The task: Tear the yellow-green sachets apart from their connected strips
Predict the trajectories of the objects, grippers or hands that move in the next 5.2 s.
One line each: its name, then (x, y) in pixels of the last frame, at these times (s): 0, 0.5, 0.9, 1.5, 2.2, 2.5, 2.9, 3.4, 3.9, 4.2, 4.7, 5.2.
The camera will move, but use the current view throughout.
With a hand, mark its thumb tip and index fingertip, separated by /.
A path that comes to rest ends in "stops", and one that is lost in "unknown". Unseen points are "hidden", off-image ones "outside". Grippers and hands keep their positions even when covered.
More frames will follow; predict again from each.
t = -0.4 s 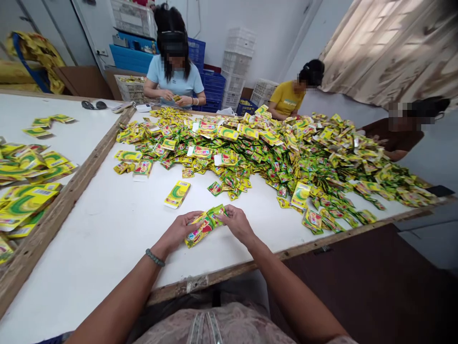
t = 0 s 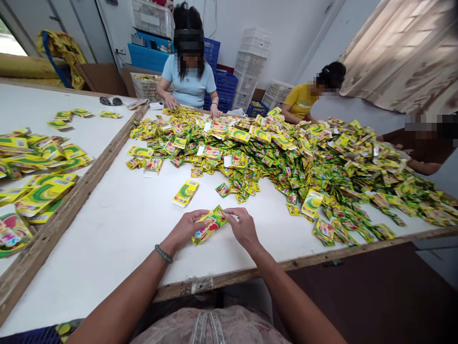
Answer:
yellow printed packet: (186, 193) (186, 193) (186, 193) (199, 203) (205, 206) (200, 200) (201, 226) (205, 230) (202, 221) stops
small yellow sachet: hidden hidden hidden (235, 193) (232, 209) (233, 213) (230, 217) (218, 218) hidden hidden hidden hidden
small green sachet: hidden hidden hidden hidden (225, 204) (225, 204) (225, 204) (225, 204) (223, 204) (222, 205) (227, 214) (230, 217)
right hand: (221, 214)/(218, 214) (210, 213)/(205, 212) (230, 197)/(224, 189) (237, 194)/(232, 192) (230, 203)/(230, 202) (232, 212)/(234, 209) (230, 212)/(231, 207) (215, 219)/(216, 214) (220, 207)/(225, 205) (227, 202)/(227, 206) (224, 214)/(228, 213) (225, 212)/(227, 213)

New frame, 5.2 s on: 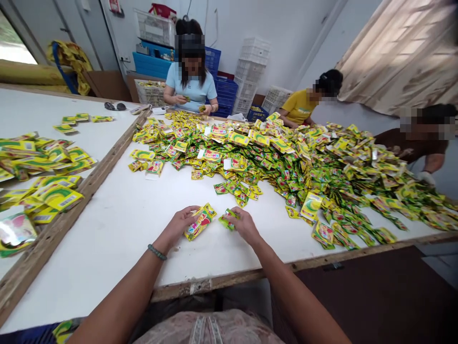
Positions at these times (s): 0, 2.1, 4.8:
left hand: (201, 218)/(200, 210) (162, 178)/(158, 172) (220, 191)/(212, 185)
right hand: (224, 215)/(226, 215) (232, 187)/(234, 179) unknown

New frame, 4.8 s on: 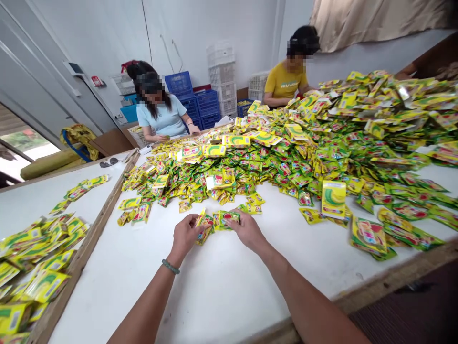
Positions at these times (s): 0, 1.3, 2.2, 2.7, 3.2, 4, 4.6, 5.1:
yellow printed packet: (204, 227) (207, 251) (162, 254) hidden hidden hidden hidden hidden
yellow printed packet: (220, 179) (220, 179) (220, 179) (209, 204) (186, 259) (186, 273) (184, 270) (180, 266)
small green sachet: hidden (204, 228) (204, 228) (204, 228) (204, 228) (204, 228) (204, 228) (211, 234)
left hand: (207, 222)/(199, 215) (211, 244)/(209, 238) (160, 239)/(161, 234) (159, 240)/(166, 243) (175, 244)/(181, 243) (182, 261)/(188, 255) (184, 255)/(184, 258) (180, 256)/(182, 251)

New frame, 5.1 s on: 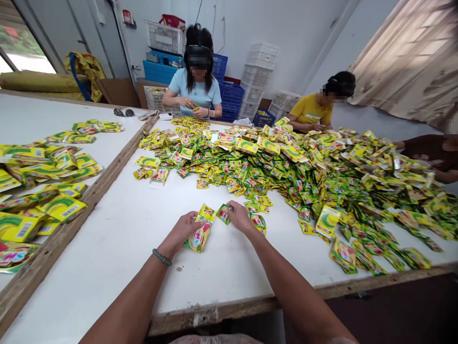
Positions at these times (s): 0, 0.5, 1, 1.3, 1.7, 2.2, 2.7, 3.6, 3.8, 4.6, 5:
yellow printed packet: (200, 229) (204, 240) (205, 240) (205, 238) (205, 241) (207, 241) (209, 242) hidden hidden hidden hidden
small green sachet: (224, 214) (216, 223) (216, 219) (215, 219) (212, 218) (215, 222) hidden hidden hidden hidden hidden
bunch of yellow-green sachets: (258, 223) (258, 223) (258, 223) (258, 223) (258, 223) (258, 223) (258, 223) (252, 219) (235, 213) (215, 222) (218, 220)
left hand: (210, 221)/(206, 218) (216, 231)/(214, 229) (217, 228)/(218, 224) (215, 226)/(218, 222) (215, 227)/(217, 225) (219, 230)/(220, 226) (221, 238)/(220, 236) unknown
right hand: (226, 209)/(227, 208) (214, 219)/(213, 219) (215, 210)/(216, 213) (217, 213)/(216, 213) (218, 219)/(222, 222) (220, 224)/(218, 221) (216, 226)/(218, 233) (261, 235)/(251, 219) (238, 216)/(232, 212) (219, 224)/(220, 225) (226, 214)/(222, 220)

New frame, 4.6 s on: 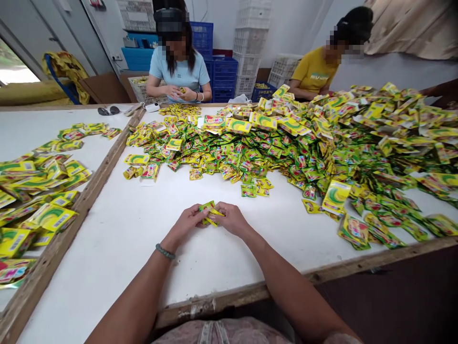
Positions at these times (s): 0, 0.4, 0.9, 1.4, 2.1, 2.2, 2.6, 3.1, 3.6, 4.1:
bunch of yellow-green sachets: (209, 214) (210, 213) (212, 225) (216, 213) (232, 199) (230, 200) (239, 191) (232, 205) (224, 213) (231, 202)
yellow printed packet: (238, 125) (238, 125) (238, 125) (238, 125) (238, 125) (238, 125) (232, 143) (201, 185) (202, 221) (213, 217)
yellow printed packet: hidden hidden hidden hidden hidden hidden (202, 137) (202, 176) stops
left hand: (210, 211)/(211, 212) (212, 215)/(209, 212) (210, 223)/(209, 223) (218, 214)/(214, 213) (221, 127)/(211, 106) (226, 132)/(219, 114) (232, 158)/(231, 144) (210, 192)/(203, 175) (199, 204)/(209, 216) (212, 215)/(212, 216)
right hand: (211, 217)/(213, 217) (217, 205)/(214, 211) (215, 211)/(216, 215) (219, 199)/(218, 204) (228, 198)/(228, 202) (227, 199)/(226, 202) (235, 195)/(233, 194) (229, 201)/(228, 201) (221, 211)/(220, 211) (225, 198)/(225, 200)

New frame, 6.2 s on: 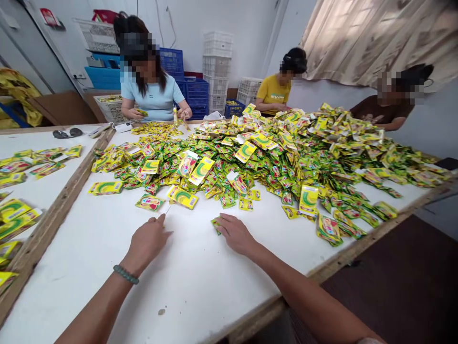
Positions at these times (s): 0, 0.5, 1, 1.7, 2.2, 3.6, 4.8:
yellow printed packet: (183, 198) (183, 198) (183, 198) (183, 198) (183, 198) (172, 239) (191, 258)
small yellow sachets: (125, 221) (166, 251) (176, 263) (185, 264) (207, 265) stops
small green sachet: (217, 226) (217, 231) (217, 231) (217, 231) (223, 234) (214, 231) hidden
small yellow sachet: (245, 204) (239, 215) (224, 230) (232, 234) (227, 226) (224, 223) hidden
left hand: (170, 229)/(164, 218) (172, 225)/(156, 222) (187, 247)/(175, 239) (192, 251)/(185, 254) (215, 228)/(218, 223) (172, 251)/(165, 238) (197, 267)/(195, 243)
right hand: (220, 225)/(216, 219) (237, 215)/(240, 207) (220, 232)/(223, 221) (228, 229)/(234, 233) (228, 226)/(227, 225) (220, 220)/(228, 223) (202, 239)/(201, 236)

